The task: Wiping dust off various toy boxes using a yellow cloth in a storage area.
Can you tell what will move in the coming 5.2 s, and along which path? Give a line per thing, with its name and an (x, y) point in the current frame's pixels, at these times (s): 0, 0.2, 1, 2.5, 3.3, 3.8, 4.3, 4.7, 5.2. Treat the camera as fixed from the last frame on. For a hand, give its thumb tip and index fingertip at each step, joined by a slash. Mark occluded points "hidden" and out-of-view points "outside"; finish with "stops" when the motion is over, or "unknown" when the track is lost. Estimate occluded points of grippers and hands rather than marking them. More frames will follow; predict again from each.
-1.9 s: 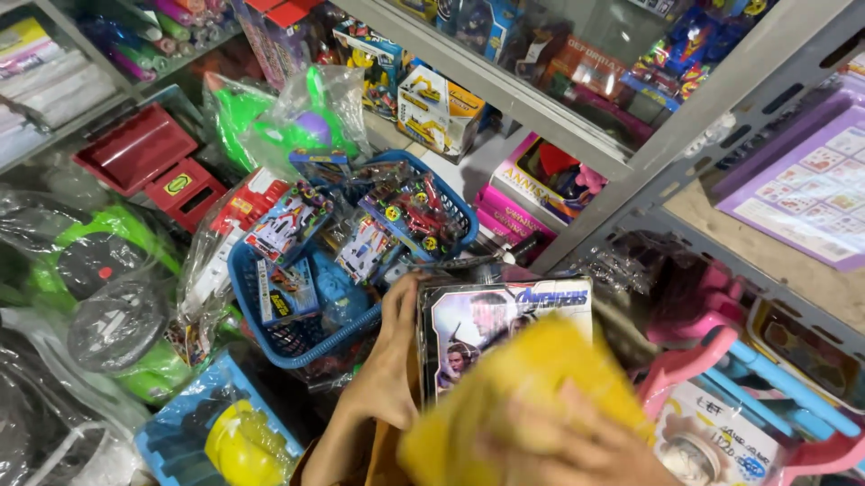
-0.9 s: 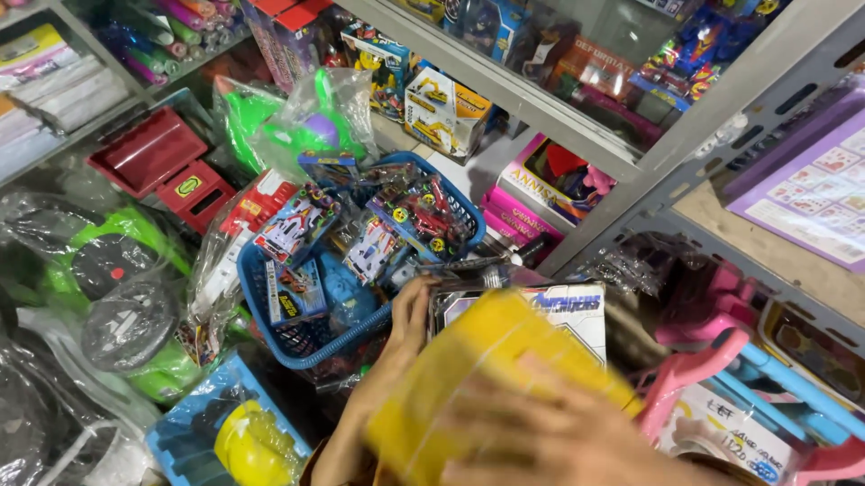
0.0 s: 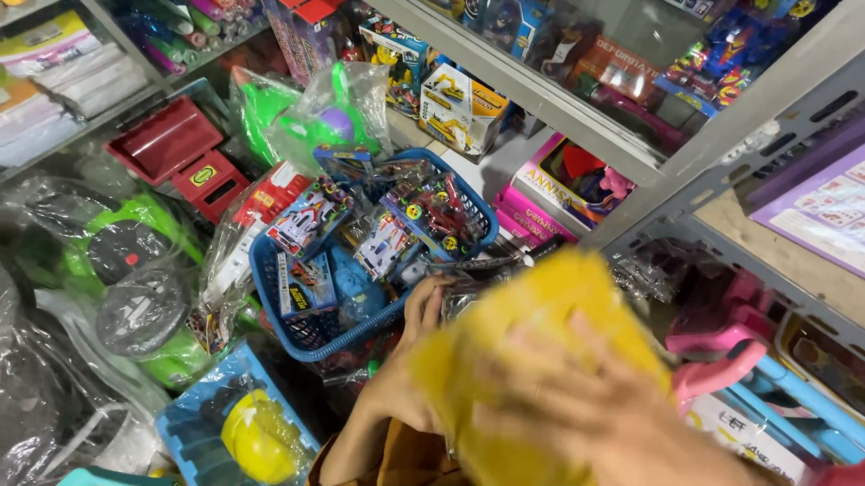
yellow cloth: (541, 371) (493, 400) (618, 353) (603, 331) (678, 328) (622, 291) (617, 288) (536, 362) (488, 336)
Avengers toy box: (470, 297) (560, 333) (510, 383) (506, 370) (529, 341) (507, 354) (498, 357) (485, 360) (499, 360)
left hand: (455, 428)/(438, 288) (463, 350)/(436, 291) (466, 431)/(445, 292) (463, 424)/(438, 279) (420, 294)/(435, 262) (418, 444)/(372, 295) (408, 407)/(368, 311) (406, 424)/(372, 308) (400, 433)/(367, 314)
right hand: (549, 462)/(489, 409) outside/(455, 455) (623, 464)/(595, 378) (630, 392)/(571, 345) (651, 392)/(654, 331) (627, 339)/(622, 321) (615, 342)/(629, 314) (565, 411)/(498, 363) (502, 373)/(449, 311)

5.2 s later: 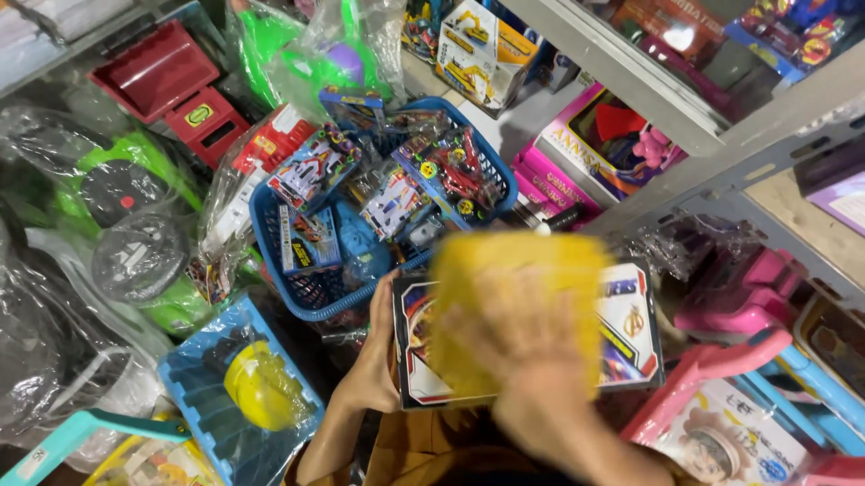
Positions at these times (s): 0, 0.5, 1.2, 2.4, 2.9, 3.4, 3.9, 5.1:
yellow cloth: (519, 313) (527, 338) (584, 366) (557, 390) (629, 331) (576, 326) (435, 365) (583, 339)
right hand: (531, 353)/(479, 285) (531, 398)/(465, 347) (582, 404)/(528, 355) (550, 439)/(510, 409) (611, 399)/(557, 338) (562, 384)/(502, 333) (452, 429)/(386, 390) (581, 391)/(531, 338)

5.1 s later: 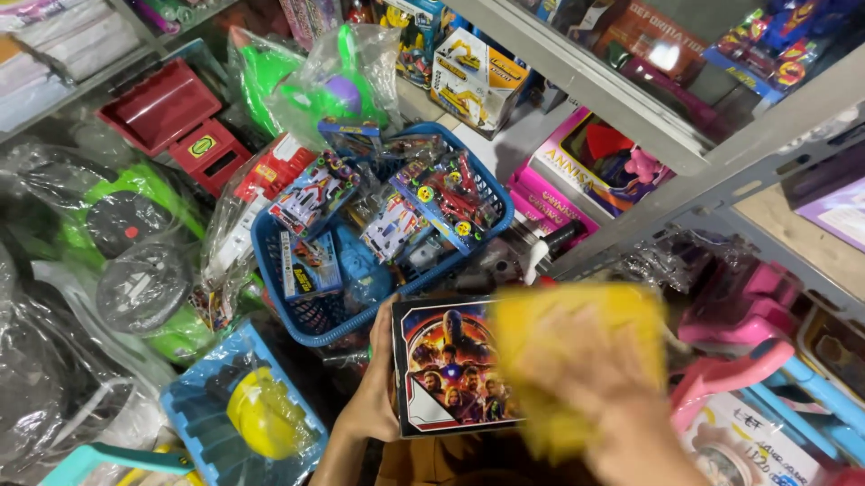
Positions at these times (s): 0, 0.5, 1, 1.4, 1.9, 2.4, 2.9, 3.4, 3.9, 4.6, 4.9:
yellow cloth: (578, 362) (477, 371) (567, 346) (599, 380) (622, 354) (453, 392) (483, 339) (594, 364) (669, 331) (655, 349) (632, 369)
Avengers toy box: (511, 364) (546, 358) (509, 354) (513, 360) (514, 359) (533, 358) (545, 356) (509, 358) (529, 320) (525, 368) (516, 371)
left hand: (417, 428)/(386, 304) (416, 426)/(387, 308) (426, 423)/(385, 299) (425, 426)/(383, 299) (419, 424)/(382, 298) (424, 406)/(379, 304) (427, 427)/(379, 301) (417, 431)/(379, 302) (439, 374)/(400, 257) (435, 375)/(411, 276) (428, 387)/(412, 285)
right hand: (580, 415)/(527, 362) (488, 415)/(430, 356) (566, 387)/(506, 342) (574, 426)/(526, 376) (587, 420)/(544, 355) (474, 447)/(402, 390) (464, 421)/(399, 379) (586, 412)/(537, 357) (662, 350)/(636, 329) (586, 396)/(609, 337) (567, 415)/(562, 351)

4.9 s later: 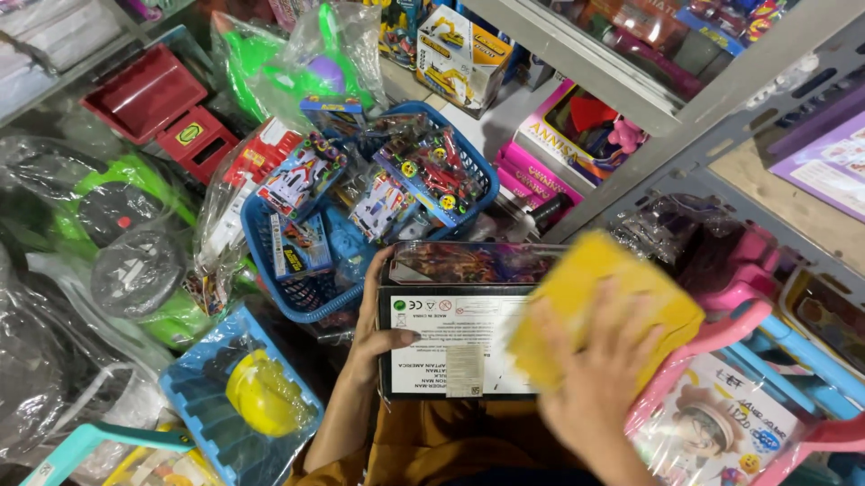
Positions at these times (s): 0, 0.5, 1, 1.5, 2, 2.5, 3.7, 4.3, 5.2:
yellow cloth: (605, 317) (518, 317) (444, 347) (599, 315) (609, 297) (478, 309) (593, 291) (503, 322) (624, 311)
Avengers toy box: (493, 324) (505, 318) (509, 318) (502, 316) (502, 312) (506, 308) (496, 314) (506, 311) (499, 321)
left hand: (406, 340)/(391, 246) (389, 307)/(389, 244) (366, 299)/(391, 243) (395, 301)/(393, 240) (392, 301)/(390, 239) (386, 297)/(392, 237) (388, 303)/(390, 241) (384, 297)/(391, 239) (395, 316)/(391, 249)
right hand: (544, 366)/(537, 302) (490, 384)/(445, 324) (442, 397)/(387, 342) (556, 381)/(529, 310) (547, 371)/(508, 305) (456, 376)/(397, 314) (531, 369)/(491, 301) (472, 392)/(409, 349) (574, 374)/(550, 313)

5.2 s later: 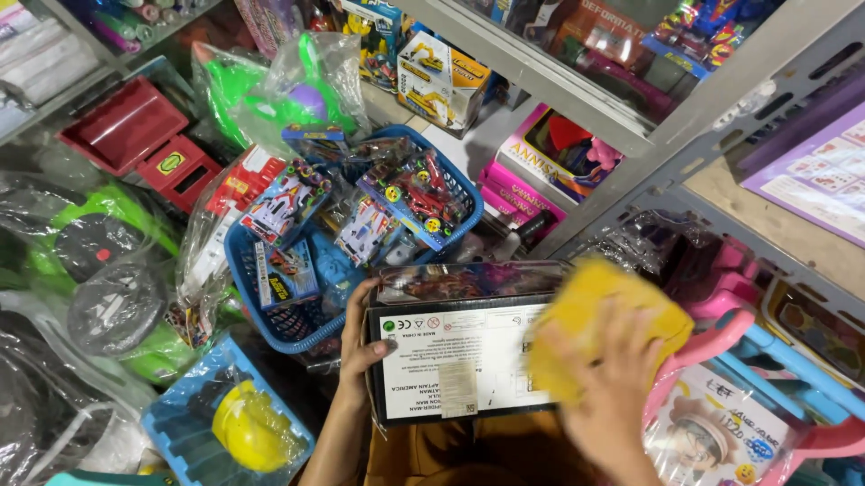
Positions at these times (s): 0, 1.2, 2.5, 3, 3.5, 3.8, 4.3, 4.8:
yellow cloth: (608, 331) (604, 248) (600, 25) stops
Avengers toy box: (487, 346) (485, 335) (475, 352) (463, 342) (448, 276) (458, 268) (411, 97) outside
left hand: (382, 347)/(377, 277) (359, 444)/(316, 284) (399, 456)/(337, 364) (407, 389)/(336, 355) (393, 357)/(338, 237) (381, 326)/(374, 200) (314, 196)/(231, 171) (318, 25)/outside
right hand: (564, 395)/(536, 336) (603, 324)/(602, 309) (529, 216)/(514, 217) (546, 322)/(488, 276) (532, 220)/(499, 147) (521, 135)/(496, 127) (577, 18)/(532, 18) outside

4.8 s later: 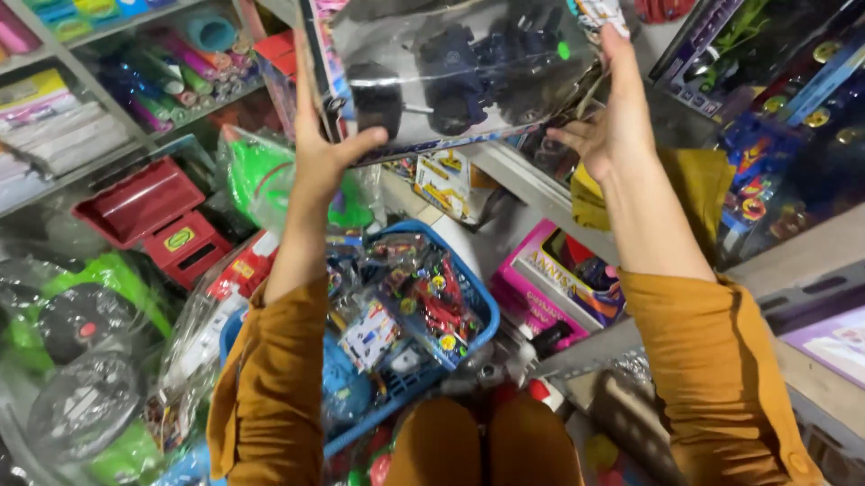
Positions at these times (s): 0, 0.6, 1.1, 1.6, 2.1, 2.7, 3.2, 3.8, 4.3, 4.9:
yellow cloth: (676, 196) (676, 196) (676, 196) (676, 196) (676, 196) (676, 196) (676, 196) (676, 196) (677, 160) (674, 183)
Avengers toy box: (457, 70) (429, 53) (428, 57) (408, 56) (426, 41) hidden hidden hidden hidden hidden
red toy race car pack: (435, 300) (435, 300) (435, 300) (435, 300) (435, 300) (435, 300) (456, 276) (505, 359) (541, 385) (502, 379)
left hand: (388, 135)/(301, 31) (423, 59)/(372, 49) (418, 61)/(393, 47) (411, 70)/(395, 64) (360, 105)/(397, 102) (385, 312)/(418, 283) (407, 239)/(418, 239) (449, 369)/(431, 330) (425, 365)/(405, 316) (401, 361)/(376, 318)
right hand: (615, 39)/(576, 56) (500, 25)/(525, 38) (494, 54)/(492, 78) (501, 46)/(463, 61) (514, 67)/(498, 77) (513, 276)/(516, 251) (500, 285)/(503, 277) (579, 370)/(594, 317) (607, 184)/(652, 148) (685, 219)/(696, 189)

